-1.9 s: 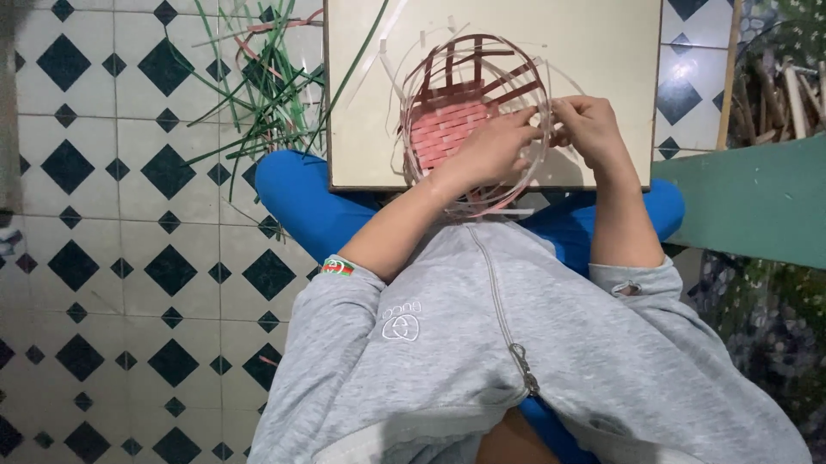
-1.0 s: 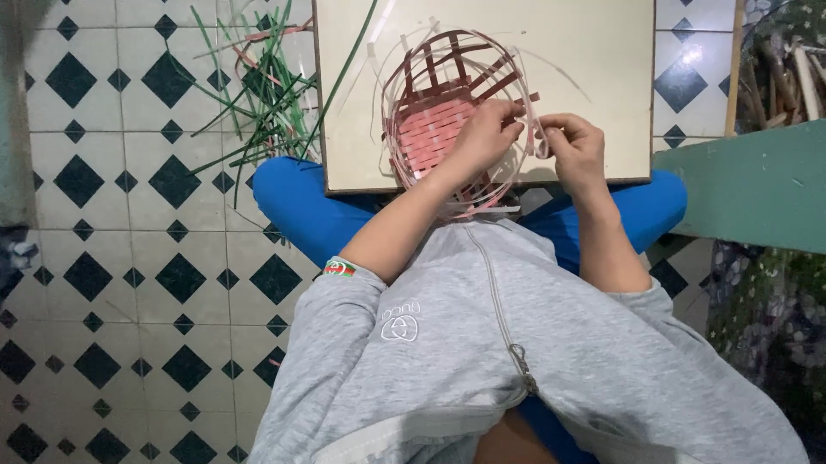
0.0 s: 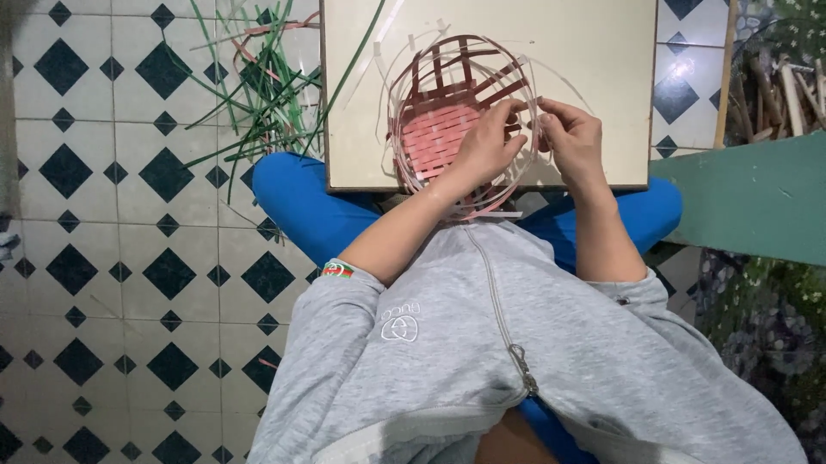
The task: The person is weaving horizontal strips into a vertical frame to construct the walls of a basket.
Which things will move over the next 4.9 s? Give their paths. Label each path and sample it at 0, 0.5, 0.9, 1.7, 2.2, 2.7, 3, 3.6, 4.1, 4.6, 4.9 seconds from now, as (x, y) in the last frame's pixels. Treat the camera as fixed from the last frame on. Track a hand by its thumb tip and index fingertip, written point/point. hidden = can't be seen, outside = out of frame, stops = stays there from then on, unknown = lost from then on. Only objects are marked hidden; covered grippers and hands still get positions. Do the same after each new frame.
left hand: (524, 140)/(523, 102) (544, 148)/(535, 111) (529, 127)/(532, 100) (485, 26)/(489, 39) (463, 35)/(477, 38) (380, 72)/(385, 54) (429, 102)/(431, 83) (509, 55)/(538, 30) (447, 63)/(461, 37) (459, 202)/(463, 199) (504, 139)/(513, 118)
right hand: (543, 117)/(538, 101) (563, 139)/(568, 121) (557, 124)/(560, 108) (573, 135)/(570, 126) (544, 144)/(549, 117) (518, 151)/(542, 116) (515, 157)/(535, 124) (526, 155)/(544, 128) (517, 162)/(534, 135) (550, 120)/(544, 106) (538, 111)/(538, 93)

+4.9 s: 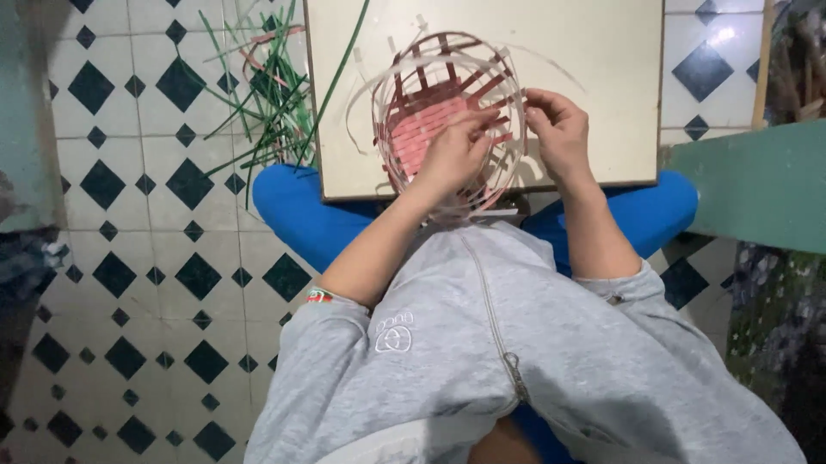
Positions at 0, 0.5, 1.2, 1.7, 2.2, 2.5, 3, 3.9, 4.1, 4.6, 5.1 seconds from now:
left hand: (490, 142)/(499, 119) (515, 120)/(518, 104) (515, 139)/(517, 98) (518, 128)/(513, 85) (524, 119)/(514, 85) (525, 122)/(526, 90) (531, 128)/(529, 89) (534, 137)/(525, 96) (542, 146)/(534, 100) (528, 135)/(524, 97) (525, 138)/(519, 93)
right hand: (528, 109)/(527, 90) (528, 110)/(520, 93) (515, 133)/(519, 97) (520, 134)/(523, 95) (518, 129)/(522, 96) (520, 127)/(524, 94) (522, 133)/(527, 96) (537, 113)/(525, 106) (541, 114)/(533, 114) (543, 111)/(535, 112) (534, 96)/(538, 121)

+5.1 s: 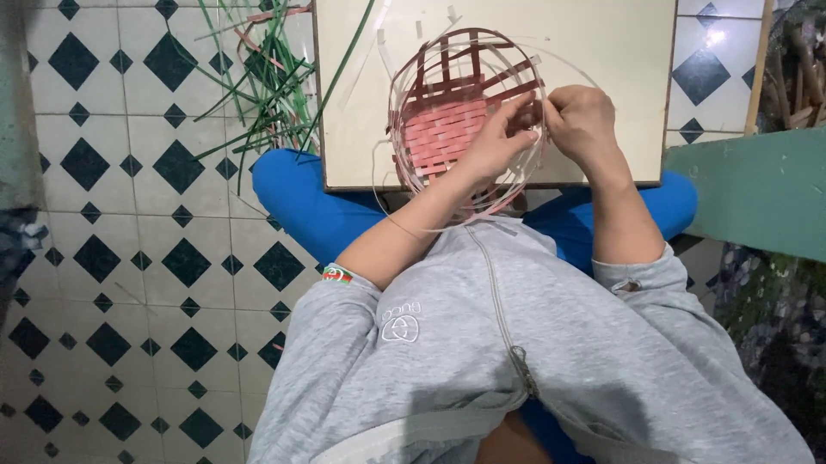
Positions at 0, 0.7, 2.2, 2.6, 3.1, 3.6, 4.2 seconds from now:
pink and white woven strip basket: (466, 122) (467, 121) (467, 138) (444, 138) (447, 124) stops
left hand: (536, 136)/(533, 90) (537, 144)/(548, 120) (522, 111)/(531, 111) (522, 159)/(507, 119) (522, 174)/(523, 118) (522, 167)/(513, 99) (520, 164)/(521, 112)
right hand: (547, 94)/(550, 120) (553, 97)/(539, 111) (623, 92)/(633, 73) (537, 136)/(535, 122) (539, 129)/(533, 110) (541, 121)/(529, 104) (531, 128)/(516, 100)

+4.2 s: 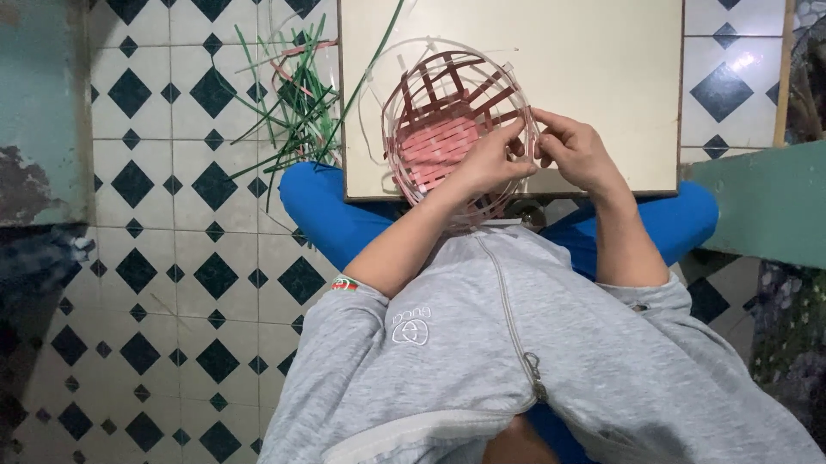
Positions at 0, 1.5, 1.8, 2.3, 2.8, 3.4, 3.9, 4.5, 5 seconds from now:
pink and white woven strip basket: (458, 134) (478, 108) (515, 110) (509, 116) (490, 125) (495, 119) (497, 117) stops
left hand: (534, 172)/(534, 123) (436, 175)/(408, 137) (453, 194)/(448, 169) (453, 105)/(432, 52) (417, 137)/(385, 99) (520, 174)/(505, 144) (503, 166)/(507, 146) (512, 144)/(514, 119) (504, 150)/(511, 129)
right hand: (544, 136)/(528, 110) (554, 125)/(556, 90) (651, 81)/(638, 77) (572, 150)/(597, 108) (592, 96)/(601, 66) (525, 89)/(518, 84) (527, 82)/(518, 78) (529, 98)/(517, 89) (548, 99)/(537, 95)

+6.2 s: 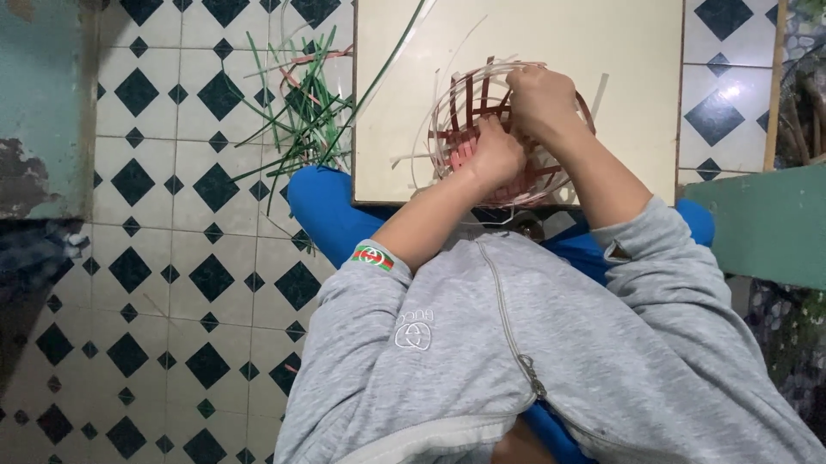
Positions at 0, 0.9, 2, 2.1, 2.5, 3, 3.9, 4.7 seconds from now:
pink and white woven strip basket: (510, 134) (506, 140) (494, 140) (494, 142) (493, 141) (496, 141) (499, 141) (489, 134)
left hand: (507, 171)/(509, 150) (517, 159)/(513, 152) (503, 157)/(512, 138) (505, 152)/(512, 138) (513, 157)/(514, 137) (502, 151)/(513, 136) (507, 148)/(515, 133) (484, 159)/(484, 137)
right hand: (527, 120)/(519, 97) (596, 158)/(592, 150) (577, 150)/(572, 145) (573, 147)/(569, 149) (569, 146)/(569, 143) (563, 162)/(569, 149) (569, 158)/(565, 159) (573, 145)/(581, 135)

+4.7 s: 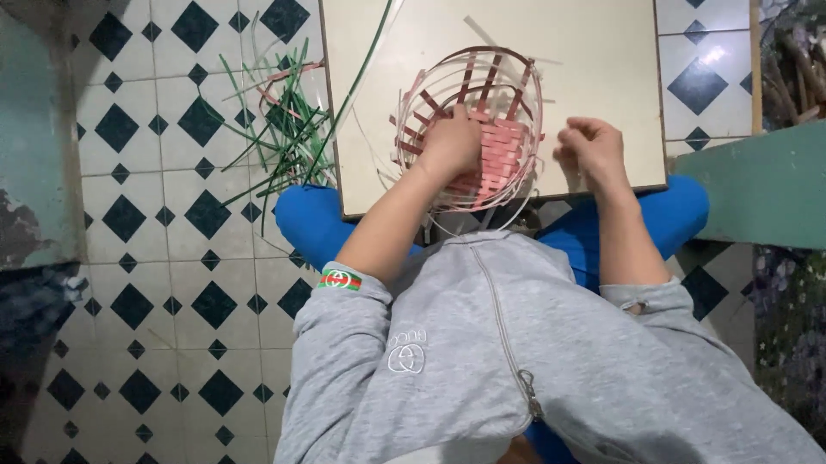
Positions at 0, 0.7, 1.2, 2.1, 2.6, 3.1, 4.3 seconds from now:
pink and white woven strip basket: (471, 131) (469, 133) (469, 132) (469, 134) (477, 129) (475, 132) (493, 125)
left hand: (468, 157)/(466, 134) (481, 142)/(480, 129) (468, 148)/(479, 118) (466, 148)/(480, 117) (476, 145)/(482, 125) (472, 147)/(485, 119) (436, 132)/(426, 92)
right hand: (557, 133)/(564, 122) (538, 112)/(532, 109) (536, 107)/(532, 110) (547, 89)/(540, 83) (525, 78)/(529, 82) (518, 78)/(524, 89) (526, 178)/(537, 139)

